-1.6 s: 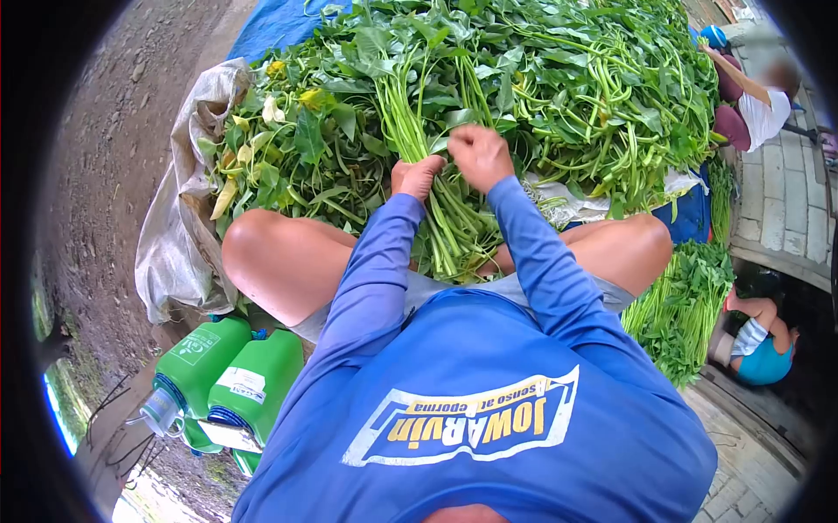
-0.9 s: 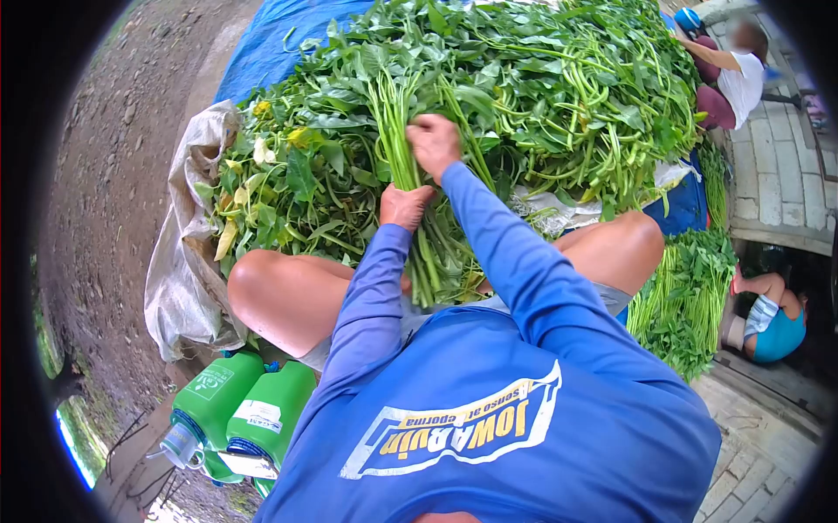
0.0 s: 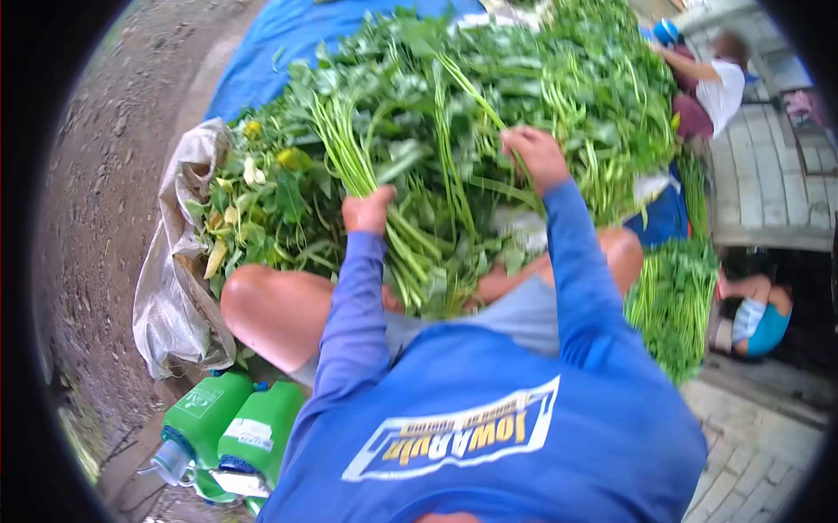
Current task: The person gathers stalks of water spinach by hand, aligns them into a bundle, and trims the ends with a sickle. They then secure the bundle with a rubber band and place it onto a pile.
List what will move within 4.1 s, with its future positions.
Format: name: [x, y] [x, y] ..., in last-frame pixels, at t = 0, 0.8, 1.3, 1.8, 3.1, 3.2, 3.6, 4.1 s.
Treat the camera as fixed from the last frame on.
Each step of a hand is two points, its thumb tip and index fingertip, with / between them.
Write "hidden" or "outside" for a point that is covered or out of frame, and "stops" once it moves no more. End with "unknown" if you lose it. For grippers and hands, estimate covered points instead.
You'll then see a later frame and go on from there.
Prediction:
bundle of water spinach: [359, 177] [381, 180] [385, 191] [342, 171] [380, 168] [386, 174] [393, 180] [395, 184]
water spinach stalk: [474, 94] [393, 152] hidden hidden hidden hidden hidden hidden
water spinach stalk: hidden hidden hidden [446, 160] [479, 75] [421, 134] [412, 168] hidden
left hand: [390, 189]/[381, 185] [405, 184]/[411, 190] [409, 193]/[411, 202] [376, 183]/[367, 180] [412, 181]/[410, 184] [417, 185]/[417, 189] stops
right hand: [506, 136]/[503, 138] [424, 193]/[425, 193] [419, 212]/[418, 214] [452, 207]/[462, 201] [492, 122]/[497, 107] [440, 186]/[446, 171] [433, 186]/[426, 192] [431, 222]/[443, 208]

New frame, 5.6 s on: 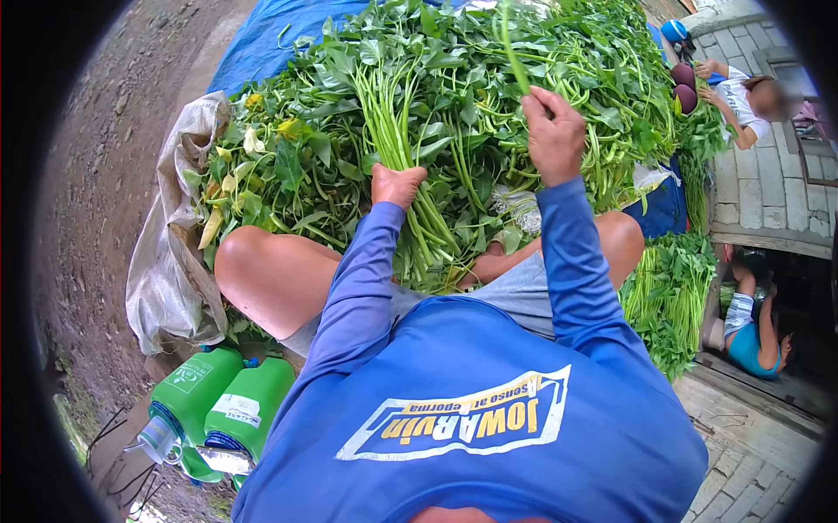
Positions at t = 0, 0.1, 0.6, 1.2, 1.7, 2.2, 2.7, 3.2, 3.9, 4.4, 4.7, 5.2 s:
bundle of water spinach: [392, 149] [395, 148] [393, 167] [348, 137] [369, 144] [379, 144] [379, 158] [373, 150] [380, 147] [379, 153] [375, 154] [324, 138]
water spinach stalk: [511, 52] [475, 57] [409, 150] hidden hidden hidden hidden hidden hidden hidden hidden hidden
water spinach stalk: hidden hidden hidden hidden [472, 120] [518, 68] [403, 137] hidden hidden hidden hidden hidden
water spinach stalk: hidden hidden hidden hidden hidden hidden [456, 114] [463, 116] [528, 50] [392, 134] hidden hidden
left hand: [418, 170]/[393, 170] [422, 169]/[403, 168] [425, 186]/[413, 186] [379, 154]/[369, 149] [397, 158]/[391, 157] [412, 160]/[401, 159] [407, 164]/[407, 166] [400, 165]/[391, 160] [407, 161]/[396, 158] [395, 158]/[408, 162] [399, 160]/[392, 161] [357, 151]/[344, 146]
right hand: [528, 98]/[530, 89] [495, 104]/[495, 101] [423, 210]/[424, 213] [473, 109]/[472, 118] [477, 140]/[481, 136] [521, 88]/[520, 74] [426, 177]/[421, 170] [468, 154]/[469, 154] [529, 79]/[532, 77] [403, 167]/[405, 160] [406, 183]/[405, 184] [395, 171]/[391, 172]

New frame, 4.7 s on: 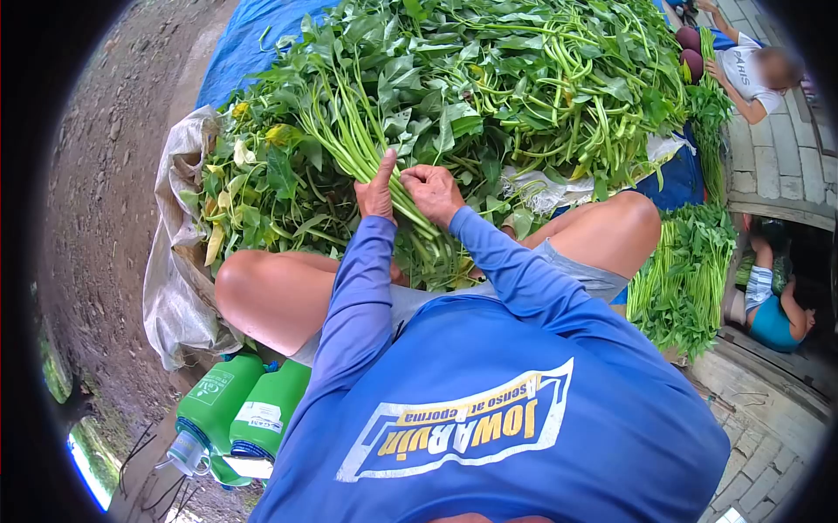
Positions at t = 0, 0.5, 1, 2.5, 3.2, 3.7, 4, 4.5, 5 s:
bundle of water spinach: [365, 152] [307, 144] [217, 178] [334, 137] [361, 136] [370, 143] [380, 145] [374, 154] [369, 145]
water spinach stalk: hidden hidden hidden [513, 12] [510, 20] [490, 23] [393, 100] hidden hidden
left hand: [391, 155]/[385, 156] [344, 153]/[331, 148] [243, 161]/[242, 165] [367, 148]/[367, 151] [392, 149]/[394, 155] [402, 159]/[402, 165] [412, 155]/[412, 154] [409, 171]/[405, 162] [399, 161]/[396, 159]
right hand: [402, 179]/[401, 179] [386, 169]/[383, 170] [398, 177]/[419, 124] [527, 19]/[528, 18] [531, 39]/[524, 36] [513, 57]/[515, 43] [405, 126]/[406, 115] [396, 142]/[396, 134] [498, 87]/[491, 96]

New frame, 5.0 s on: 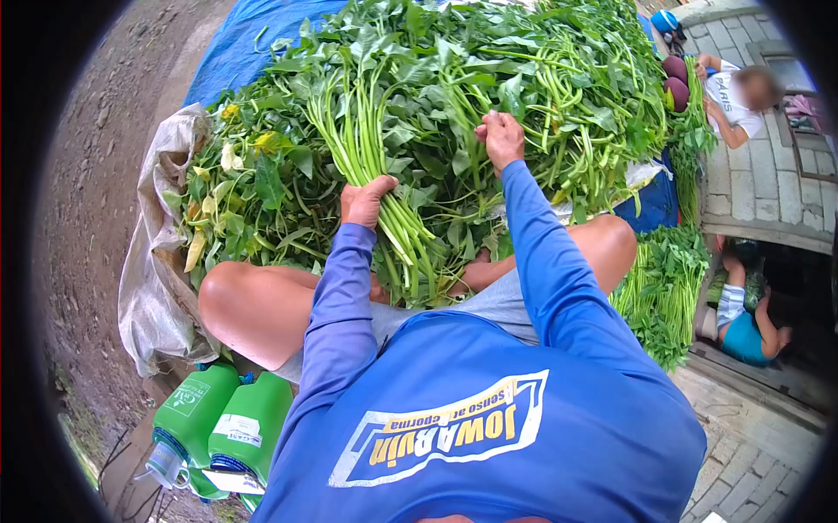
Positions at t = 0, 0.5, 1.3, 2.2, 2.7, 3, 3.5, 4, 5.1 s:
bundle of water spinach: [361, 162] [363, 161] [365, 158] [360, 172] [362, 166] [357, 176] [361, 171] [353, 169] [328, 150]
water spinach stalk: [469, 105] [464, 95] [475, 83] [373, 134] hidden hidden hidden hidden hidden
left hand: [390, 180]/[386, 178] [394, 180]/[390, 178] [395, 176]/[395, 179] [382, 178]/[381, 175] [382, 178]/[388, 180] [384, 181]/[382, 176] [378, 175]/[389, 175] [373, 166]/[376, 172] [356, 152]/[358, 154]
right hand: [490, 112]/[482, 120] [471, 111]/[467, 121] [492, 113]/[492, 108] [381, 152]/[383, 155] [383, 152]/[386, 149] [375, 159]/[380, 160] [385, 161]/[385, 165] [478, 147]/[484, 142] [439, 228]/[436, 222]

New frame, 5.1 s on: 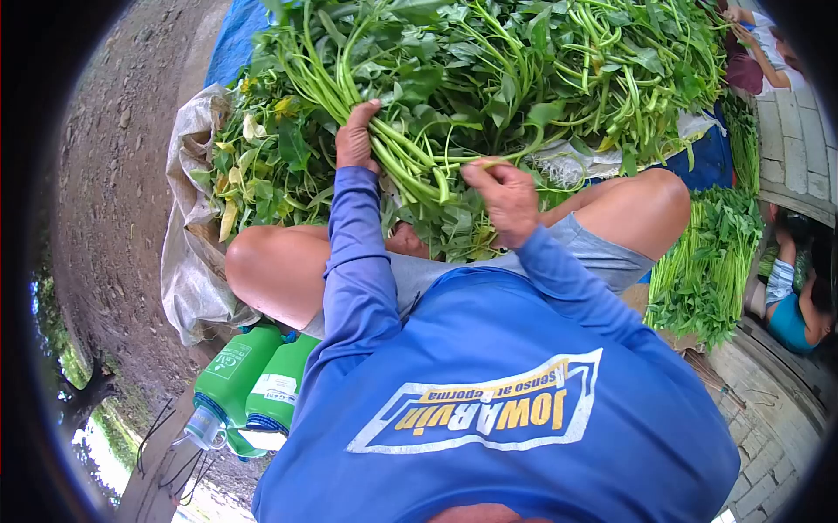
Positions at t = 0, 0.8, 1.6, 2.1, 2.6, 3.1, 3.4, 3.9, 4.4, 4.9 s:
bundle of water spinach: [344, 105] [293, 93] [309, 96] [329, 97] [369, 97] [392, 118] [397, 129] [392, 108] [314, 118] [227, 150]
curved water spinach stalk: hidden hidden [521, 51] [555, 19] outside [413, 104] hidden hidden hidden hidden
left hand: [374, 103]/[378, 105] [317, 89]/[330, 77] [336, 98]/[341, 99] [361, 99]/[366, 103] [403, 104]/[407, 107] [411, 117]/[420, 123] [428, 144]/[422, 148] [424, 145]/[402, 134] [349, 130]/[339, 126] [260, 138]/[254, 139]
right hand: [469, 176]/[466, 170] [439, 224]/[445, 219] [524, 81]/[531, 86] [572, 40]/[556, 32] [492, 27]/[496, 9] [437, 133]/[439, 137] [435, 158]/[436, 158] [414, 40]/[397, 41] [399, 24]/[403, 34] [402, 79]/[401, 76]

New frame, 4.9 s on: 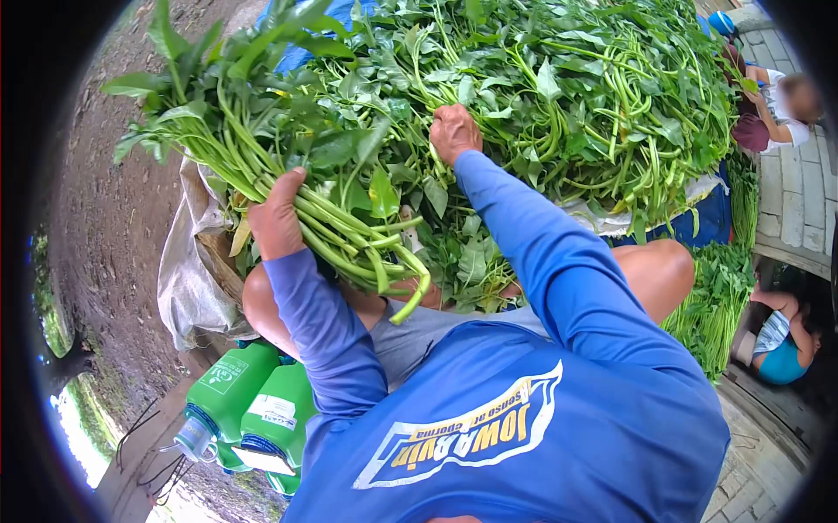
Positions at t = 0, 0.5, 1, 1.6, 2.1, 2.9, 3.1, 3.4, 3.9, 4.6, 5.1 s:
bundle of water spinach: [259, 175] [259, 173] [278, 147] [284, 144] [309, 144] [308, 139] [311, 137] [312, 140] [350, 140] [385, 155] [473, 158]
tangled clump of water spinach: [429, 94] [429, 94] [436, 79] [537, 25] [592, 105] hidden hidden hidden hidden hidden hidden
water spinach stalk: hidden hidden hidden hidden hidden [450, 67] [448, 65] [464, 38] [590, 58] [416, 173] hidden
left hand: [298, 170]/[289, 167] [299, 170]/[290, 167] [322, 153]/[305, 144] [325, 153]/[318, 148] [340, 152]/[339, 154] [345, 155]/[331, 142] [350, 155]/[336, 142] [350, 157]/[336, 144] [390, 163]/[384, 154] [416, 176]/[414, 161] [500, 188]/[495, 172]
right hand: [438, 123]/[437, 119] [452, 130]/[477, 104] [449, 123]/[470, 100] [546, 58]/[541, 63] [625, 92]/[620, 87] [446, 86]/[454, 88] [440, 93]/[445, 97] [454, 57]/[458, 59] [603, 115]/[585, 95] [439, 225]/[438, 238] [524, 228]/[535, 225]

